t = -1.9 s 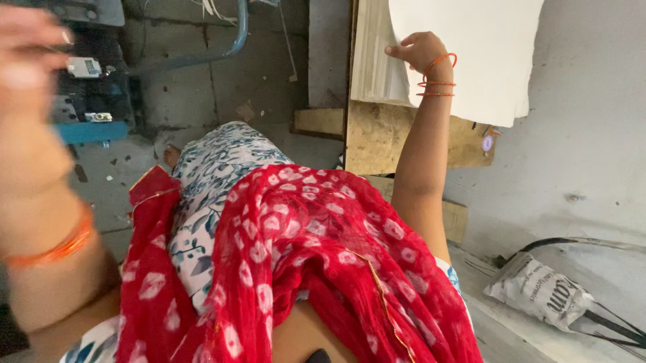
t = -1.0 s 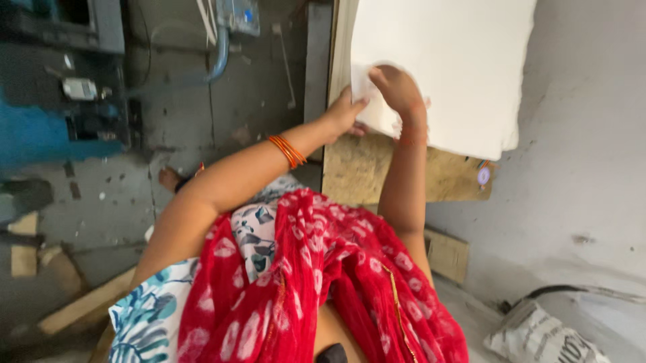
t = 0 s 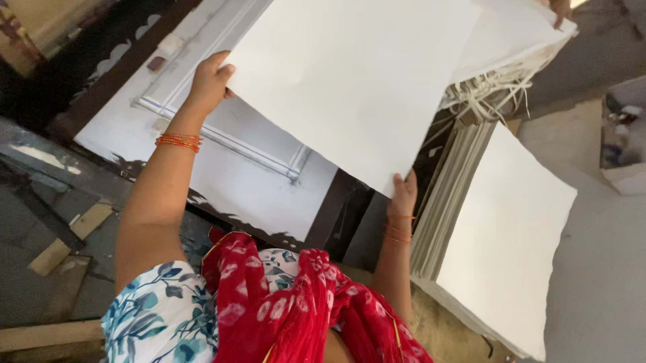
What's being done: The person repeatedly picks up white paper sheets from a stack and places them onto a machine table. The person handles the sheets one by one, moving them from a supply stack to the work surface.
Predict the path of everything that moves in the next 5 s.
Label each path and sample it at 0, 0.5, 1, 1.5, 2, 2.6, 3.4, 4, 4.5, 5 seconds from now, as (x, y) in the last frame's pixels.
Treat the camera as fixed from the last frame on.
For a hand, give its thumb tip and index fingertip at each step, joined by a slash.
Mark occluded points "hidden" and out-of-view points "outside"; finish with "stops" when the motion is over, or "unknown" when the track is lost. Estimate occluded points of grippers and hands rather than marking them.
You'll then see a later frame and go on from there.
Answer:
white paper sheet: (353, 71) (282, 63) hidden hidden hidden hidden hidden hidden hidden hidden
white paper sheet: (505, 237) (505, 237) (514, 221) (519, 248) (530, 252) (470, 197) (313, 22) (258, 19) hidden hidden
white paper sheet: hidden hidden hidden hidden hidden (528, 215) (528, 215) (528, 215) (521, 176) (500, 222)
left hand: (233, 69)/(238, 62) (155, 84)/(146, 85) unknown
right hand: (397, 175)/(401, 163) (350, 171)/(349, 163) (442, 232)/(462, 237) (455, 232)/(465, 236) (460, 233)/(463, 237) (469, 307)/(472, 298) (365, 119)/(370, 107) (326, 106)/(330, 103) (446, 187)/(461, 197) (442, 210)/(453, 215)

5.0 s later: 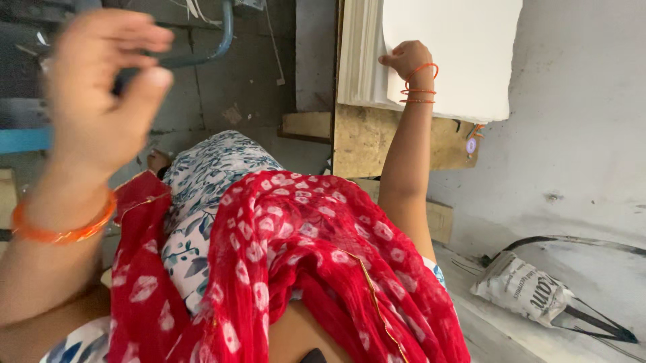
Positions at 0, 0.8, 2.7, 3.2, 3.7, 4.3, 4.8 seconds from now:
white paper sheet: (451, 45) (453, 17) outside stops
white paper sheet: hidden hidden outside (443, 29) (457, 32) (473, 4) outside
left hand: (151, 84)/(129, 34) (368, 87)/(379, 74) unknown
right hand: (383, 61)/(396, 59) (431, 81)/(431, 74) (360, 43)/(388, 36) (372, 40)/(384, 40) (373, 35)/(383, 40) (391, 35)/(397, 38) (405, 131)/(407, 128)

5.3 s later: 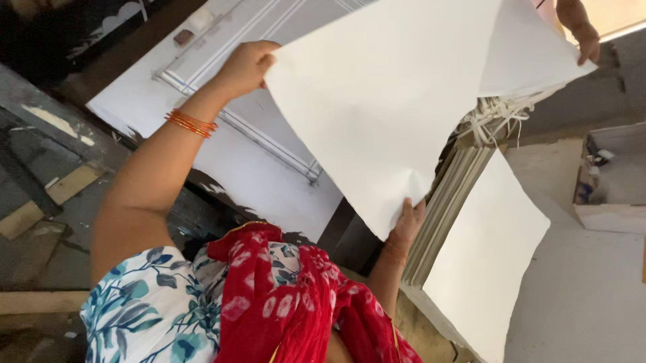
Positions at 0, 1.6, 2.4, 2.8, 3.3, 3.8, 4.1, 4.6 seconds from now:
white paper sheet: (384, 91) hidden hidden (307, 100) hidden hidden hidden hidden
white paper sheet: (487, 252) (473, 268) (487, 263) (469, 249) (412, 131) (294, 36) (279, 26) hidden
left hand: (273, 57)/(285, 56) (348, 167)/(360, 138) (425, 273)/(421, 268) (390, 239)/(393, 237) (330, 88)/(341, 83) (169, 35)/(155, 33) (143, 19)/outside outside
right hand: (407, 199)/(418, 189) (415, 254)/(427, 264) (444, 275)/(444, 274) (452, 356)/(457, 362) (422, 235)/(435, 227) (328, 135)/(335, 128) (362, 150)/(360, 142) (439, 218)/(437, 218)

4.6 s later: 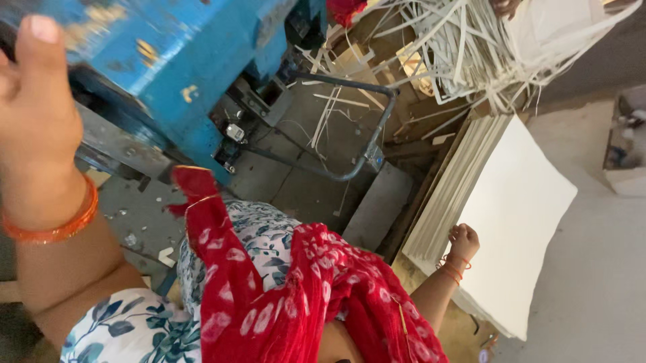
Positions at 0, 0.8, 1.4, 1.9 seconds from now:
white paper sheet: (515, 222) (500, 259) (506, 257) (523, 221)
left hand: (49, 49)/(53, 44) (412, 245)/(420, 233) (434, 253)/(438, 242) (423, 255)/(423, 249)
right hand: (463, 215)/(460, 215) (444, 237)/(452, 239) (442, 245)/(452, 249) (448, 240)/(451, 243)

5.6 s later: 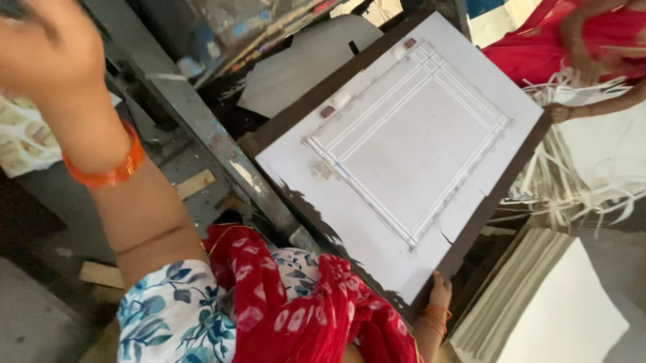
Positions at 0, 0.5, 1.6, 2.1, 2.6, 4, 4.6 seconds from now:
creased die-cut paper piece: (303, 71) (303, 71) (303, 71) (244, 14) (296, 12) (376, 151) (559, 11)
left hand: outside (299, 116)/(304, 107) (178, 45)/(169, 39) (162, 35)/(148, 39) (223, 19)/(228, 3) (324, 236)/(340, 237) outside
right hand: (436, 257)/(440, 254) (416, 302)/(412, 306) unknown

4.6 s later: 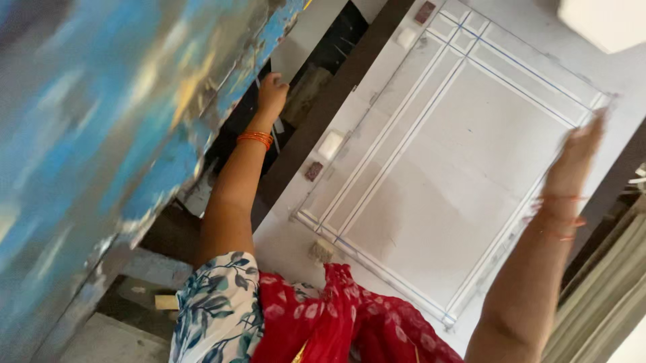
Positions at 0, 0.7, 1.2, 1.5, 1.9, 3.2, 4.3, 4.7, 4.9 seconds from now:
curved paper offcut: (306, 35) (306, 35) (320, 18) (352, 40) (351, 168) (541, 113) hidden hidden hidden
left hand: (293, 91)/(287, 82) (259, 87)/(249, 73) (285, 22)/(283, 14) (300, 73)/(293, 64) (392, 227)/(405, 220) (346, 325)/(357, 276) (414, 356)/(425, 324) outside outside
right hand: (518, 133)/(543, 117) (456, 176)/(490, 164) (508, 217)/(519, 223) (490, 192)/(527, 178) (453, 182)/(479, 167) outside/(595, 65) outside outside outside

